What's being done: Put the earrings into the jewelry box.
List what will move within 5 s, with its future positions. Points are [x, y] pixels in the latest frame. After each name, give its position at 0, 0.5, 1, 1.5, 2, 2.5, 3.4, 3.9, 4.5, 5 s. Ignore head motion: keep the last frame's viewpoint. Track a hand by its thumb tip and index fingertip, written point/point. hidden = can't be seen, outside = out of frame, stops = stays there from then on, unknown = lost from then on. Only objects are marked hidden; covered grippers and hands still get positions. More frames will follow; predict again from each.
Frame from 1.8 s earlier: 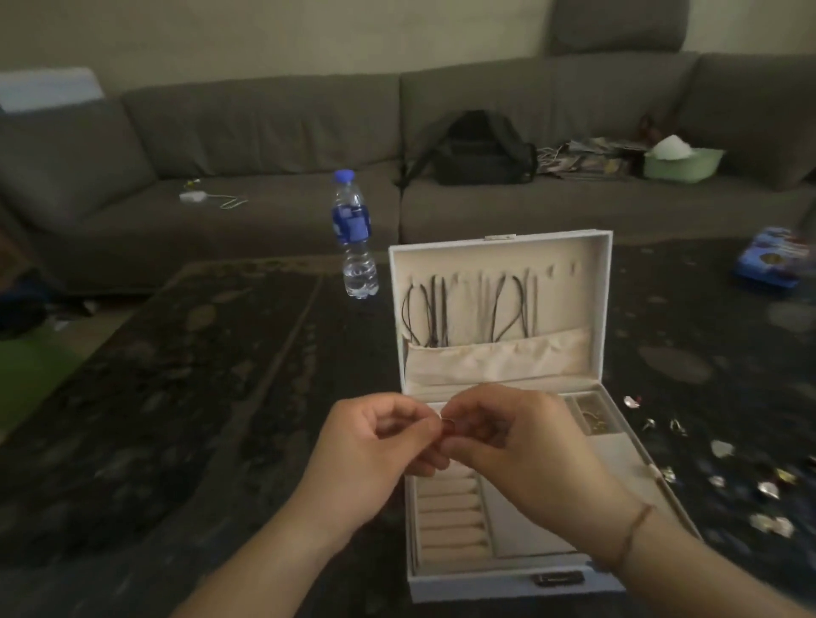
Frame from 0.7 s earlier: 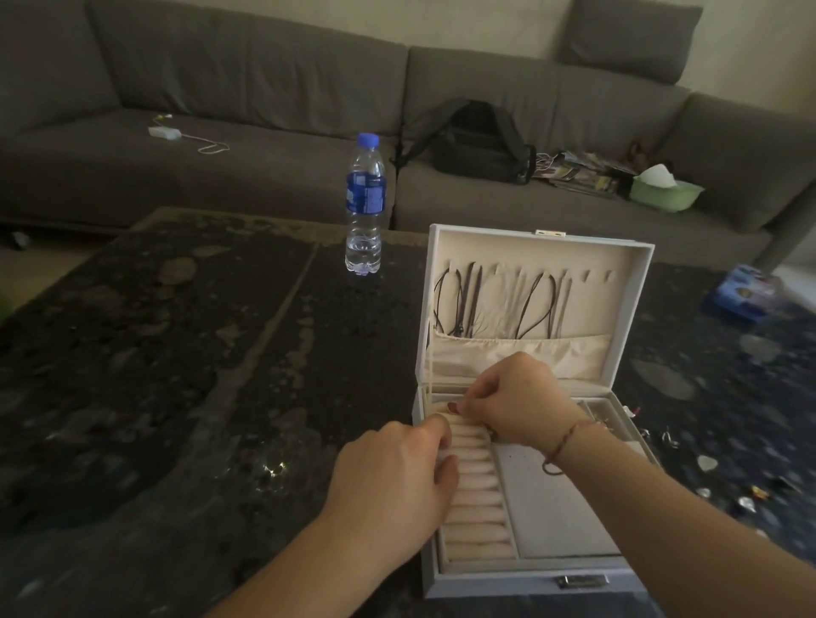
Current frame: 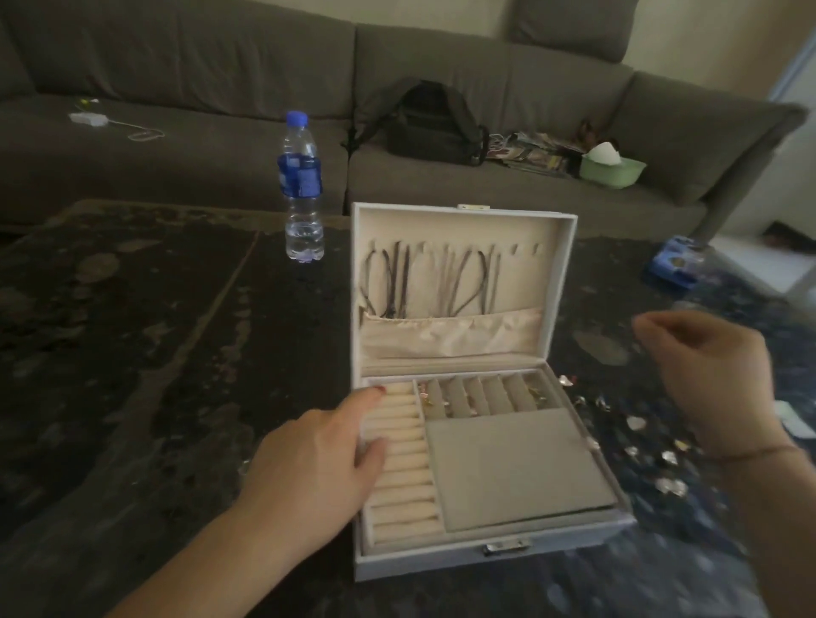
red oval earring: [701, 434] [701, 434] [701, 434] [587, 409] [428, 375] [393, 388] stops
pearl earring with red tip: [565, 381] [565, 381] [565, 381] [565, 381] [565, 381] [565, 381] [565, 381] [516, 381] [425, 381] [399, 398]
left hand: [394, 425]/[391, 367] [367, 435]/[401, 406] [404, 531]/[406, 476] [568, 505]/[539, 454] [419, 436]/[394, 417] [405, 439]/[387, 416] [438, 453]/[435, 450] [438, 453]/[432, 459] [418, 431]/[412, 391] [392, 404]/[409, 408]
right hand: [638, 317]/[633, 314] [644, 409]/[630, 390] [742, 435]/[726, 409] [699, 442]/[702, 434] [425, 381]/[426, 372] [398, 394]/[387, 385] [591, 342]/[582, 327] [564, 377]/[556, 374] [427, 387]/[422, 383] [402, 401]/[396, 377]

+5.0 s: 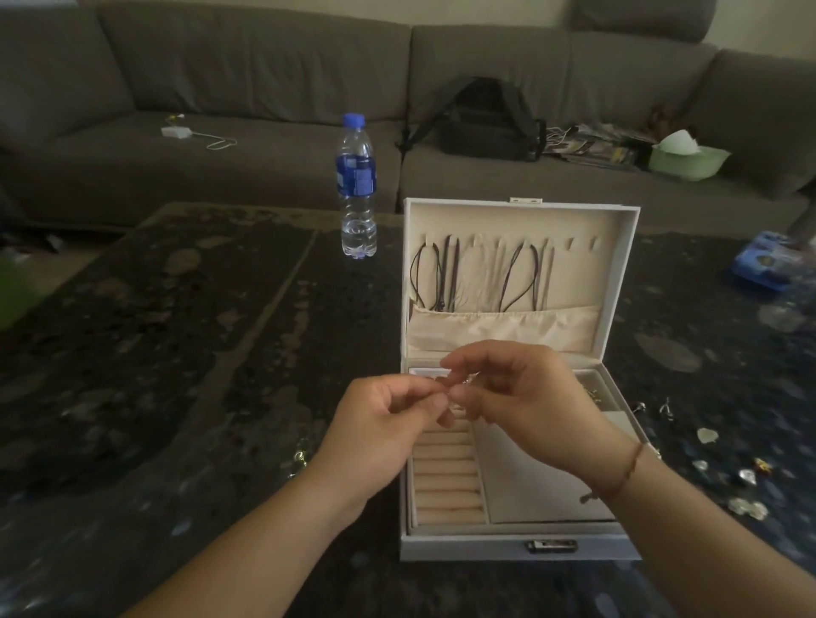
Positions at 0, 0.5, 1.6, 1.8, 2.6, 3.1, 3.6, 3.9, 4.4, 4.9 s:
pale heart earring: [706, 436] [706, 436] [706, 436] [706, 436] [706, 436] [706, 436] [559, 424] [451, 416] [444, 412] hidden
left hand: [440, 394]/[457, 399] [419, 385]/[429, 379] [419, 400]/[431, 379] [429, 394]/[438, 369] [458, 409]/[448, 393] [525, 489]/[511, 458] [440, 462]/[440, 399] [438, 462]/[428, 398] [443, 469]/[436, 394] [459, 453]/[443, 390]
right hand: [451, 391]/[445, 367] [448, 386]/[441, 372] [437, 404]/[412, 390] [444, 381]/[428, 375] [484, 390]/[473, 371] [707, 410]/[705, 414] [639, 352]/[636, 347] [449, 401]/[437, 396] [446, 399]/[441, 404] [447, 391]/[457, 402]

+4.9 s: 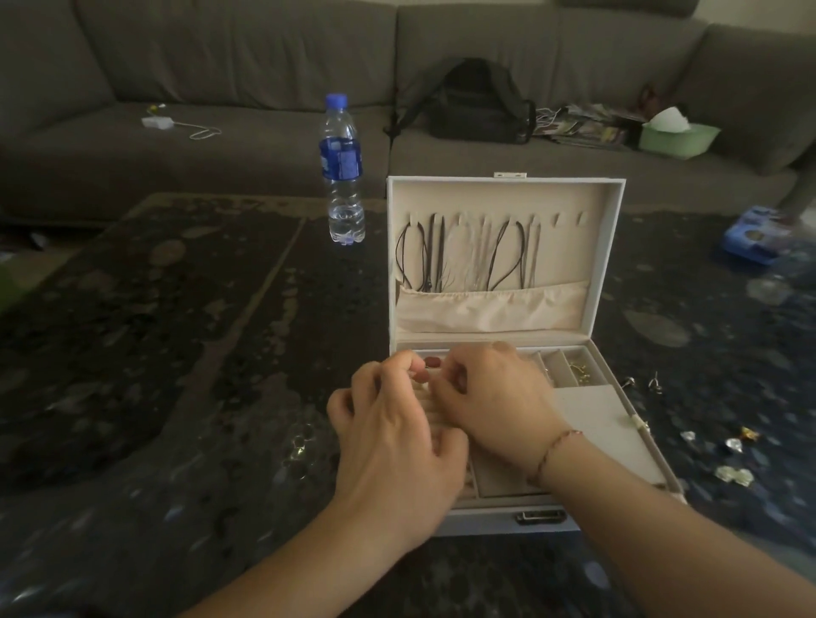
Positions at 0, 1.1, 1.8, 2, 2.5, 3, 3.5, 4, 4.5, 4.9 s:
gold stud earring: hidden hidden [470, 387] [444, 397] [445, 399] hidden hidden hidden hidden hidden
left hand: [448, 430]/[429, 367] [518, 464]/[497, 426] [425, 439]/[416, 373] [427, 436]/[416, 370] [431, 438]/[417, 376] [433, 434]/[424, 372] [498, 462]/[490, 454] [521, 474]/[499, 463] [497, 473]/[492, 463] [499, 472]/[493, 463]
right hand: [435, 371]/[446, 381] [641, 432]/[640, 427] [465, 377]/[455, 370] [449, 384]/[438, 388] [452, 382]/[440, 391] [450, 379]/[447, 378] [685, 331]/[684, 332] [771, 451]/[735, 420] [769, 452]/[752, 439] [784, 453]/[746, 435]

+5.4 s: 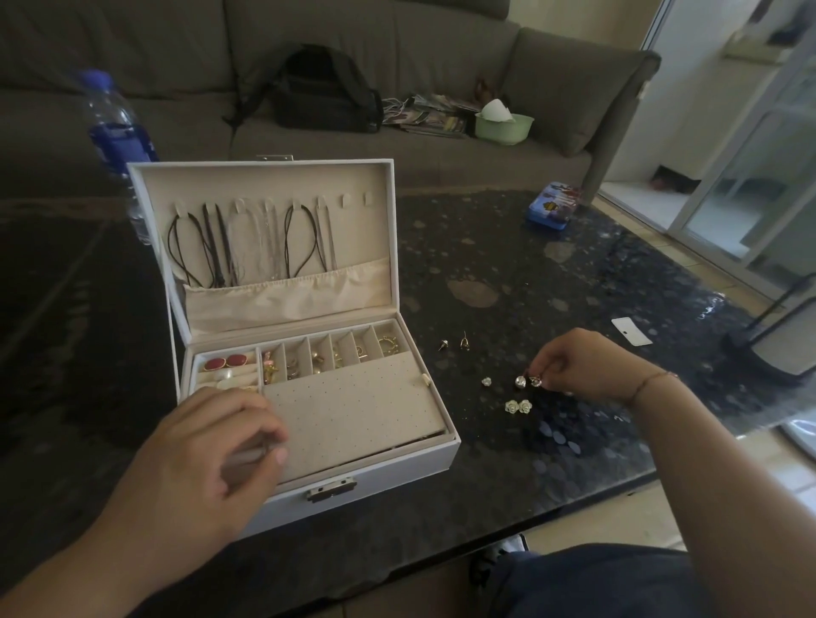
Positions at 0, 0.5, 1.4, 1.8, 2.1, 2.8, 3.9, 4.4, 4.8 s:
gold stud earring: [535, 381] [530, 380] hidden hidden hidden [217, 400] stops
thin gold hoop earring: [464, 342] [464, 342] [464, 342] [464, 342] [464, 342] [464, 342] hidden [291, 347] [206, 358]
left hand: [282, 453]/[286, 451] [215, 435]/[199, 376] [187, 399]/[177, 342] [181, 391]/[169, 339] [208, 399]/[202, 364] [218, 410]/[219, 398] [227, 410]/[238, 376] [228, 377]/[242, 355] [211, 370]/[214, 357]
right hand: [548, 382]/[531, 378] [534, 387]/[530, 385] [210, 396]/[203, 398] [209, 383]/[200, 388] [214, 374]/[217, 368] [234, 389]/[227, 389] [456, 351]/[452, 338] [301, 344]/[292, 341] [213, 351]/[195, 354]

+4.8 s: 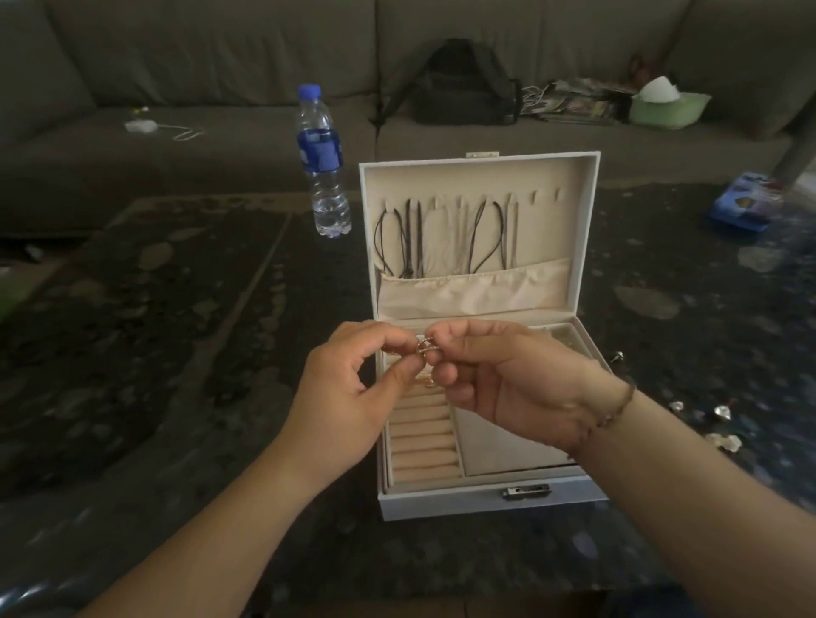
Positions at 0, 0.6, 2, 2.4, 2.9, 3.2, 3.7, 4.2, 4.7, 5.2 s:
thin gold hoop earring: [426, 347] [422, 362] [426, 396] hidden hidden hidden hidden hidden hidden [420, 401]
small crystal stud earring: [618, 357] [618, 357] [618, 357] [618, 357] [624, 349] [629, 342] [639, 328] [428, 383] [420, 402] [413, 419]
small crystal stud earring: [676, 406] [676, 406] [676, 406] [676, 406] [676, 406] [676, 406] [614, 382] [529, 348] [477, 385] [431, 417]
left hand: [428, 358]/[429, 346] [420, 378]/[421, 363] [428, 402]/[416, 405] [649, 387]/[639, 379] [637, 352]/[638, 342] [656, 359]/[668, 351] [631, 344]/[646, 321] [426, 400]/[431, 374] [418, 411]/[425, 367] [409, 415]/[413, 345]
right hand: [433, 341]/[420, 342] [424, 367]/[403, 348] [426, 401]/[425, 381] [722, 335]/[702, 323] [747, 394]/[735, 380] [779, 400]/[761, 389] [672, 396]/[656, 387] [531, 351]/[518, 345] [419, 409]/[415, 401] [430, 412]/[429, 405]

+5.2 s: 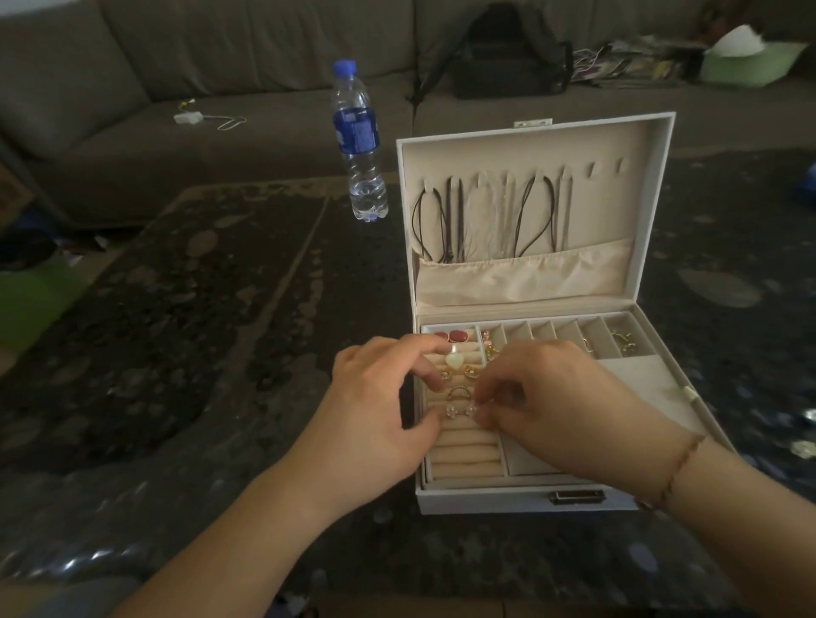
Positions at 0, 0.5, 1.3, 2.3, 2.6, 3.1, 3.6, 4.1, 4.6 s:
white flower earring: [802, 449] [802, 449] [802, 449] [744, 494] [448, 392] [454, 431] stops
white flower earring: outside outside outside outside [757, 451] [614, 439] [469, 426] [476, 429] [475, 427]
left hand: [448, 408]/[453, 335] [454, 411]/[467, 358] outside [794, 531]/[792, 512] [459, 407]/[460, 395] [472, 438]/[471, 420] [470, 429]/[473, 416] [465, 419]/[469, 414] [440, 416]/[459, 393]
right hand: [470, 406]/[469, 399] [469, 401]/[470, 398] outside outside outside [639, 397]/[641, 395] [472, 414]/[475, 426] [460, 412]/[480, 416] [484, 410]/[486, 408]

